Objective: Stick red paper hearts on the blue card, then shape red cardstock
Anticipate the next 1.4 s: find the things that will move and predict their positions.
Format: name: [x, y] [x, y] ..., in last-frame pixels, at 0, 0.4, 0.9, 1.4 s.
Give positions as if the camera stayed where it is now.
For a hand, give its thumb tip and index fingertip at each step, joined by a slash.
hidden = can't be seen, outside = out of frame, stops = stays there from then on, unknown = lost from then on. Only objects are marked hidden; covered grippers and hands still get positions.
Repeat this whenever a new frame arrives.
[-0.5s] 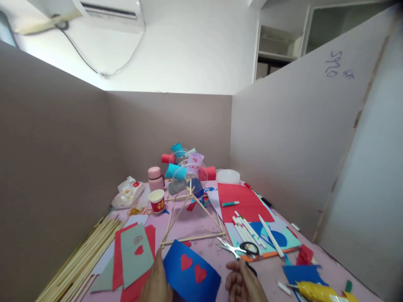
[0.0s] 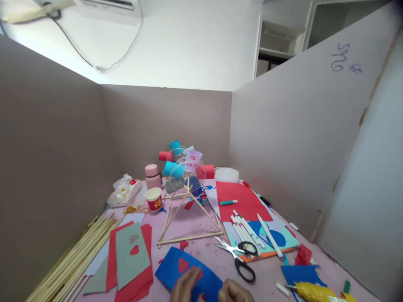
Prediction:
blue card with red hearts: [192, 277] [194, 283] [198, 290] [203, 289]

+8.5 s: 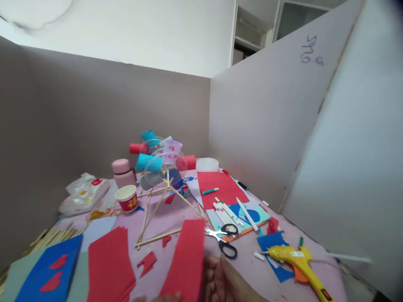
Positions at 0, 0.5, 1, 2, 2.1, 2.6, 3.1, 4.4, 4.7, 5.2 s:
red cardstock sheet: [187, 264] [183, 283] outside outside outside outside outside outside outside outside
jagged red paper scrap: [147, 263] [147, 263] [147, 263] [159, 253] [153, 258] [158, 258] [199, 251] stops

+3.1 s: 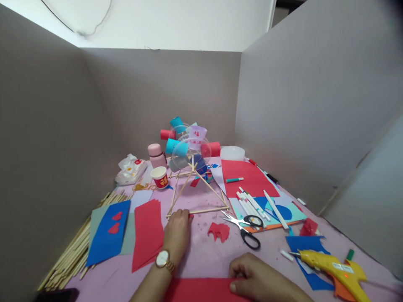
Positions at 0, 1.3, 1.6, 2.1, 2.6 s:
red cardstock sheet: [205, 291] [215, 297] [211, 301] [204, 277] [203, 261]
left hand: [195, 219]/[192, 213] [195, 274]/[202, 269] [192, 276]/[195, 284] [178, 250]/[183, 250] [163, 257]/[169, 257]
right hand: [236, 293]/[235, 295] [234, 286]/[235, 289] [233, 272]/[239, 279] [231, 248]/[239, 261] [243, 254]/[237, 252]

